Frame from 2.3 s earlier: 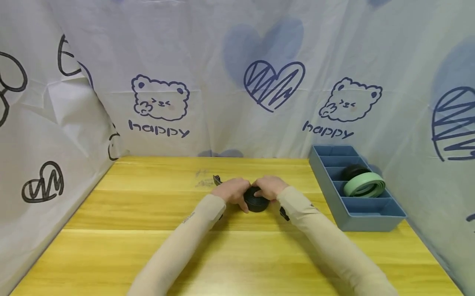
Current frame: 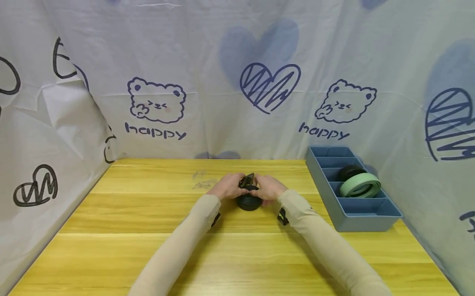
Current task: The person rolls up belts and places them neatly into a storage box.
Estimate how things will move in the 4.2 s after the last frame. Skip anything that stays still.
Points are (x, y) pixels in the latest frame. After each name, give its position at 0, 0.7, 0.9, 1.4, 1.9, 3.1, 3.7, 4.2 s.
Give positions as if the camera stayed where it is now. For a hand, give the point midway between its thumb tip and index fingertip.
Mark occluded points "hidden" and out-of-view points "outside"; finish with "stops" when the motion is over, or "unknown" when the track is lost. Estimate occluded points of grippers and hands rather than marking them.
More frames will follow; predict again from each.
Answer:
black belt with metal buckle: (249, 197) (245, 201) (243, 202) (253, 189) (273, 183) (311, 178) (360, 186) (368, 198)
left hand: (246, 184) (242, 189) (243, 189) (248, 175) (263, 176) (294, 177) (331, 196) (337, 213)
right hand: (250, 188) (247, 192) (245, 191) (250, 176) (260, 172) (303, 167) (346, 180) (355, 188)

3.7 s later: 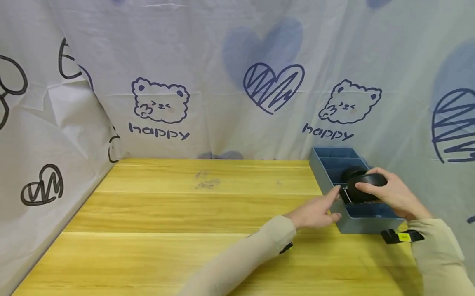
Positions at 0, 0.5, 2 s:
black belt with metal buckle: (364, 187) (372, 199) (360, 208)
left hand: (334, 197) (341, 214) (338, 218)
right hand: (350, 181) (359, 189) (351, 198)

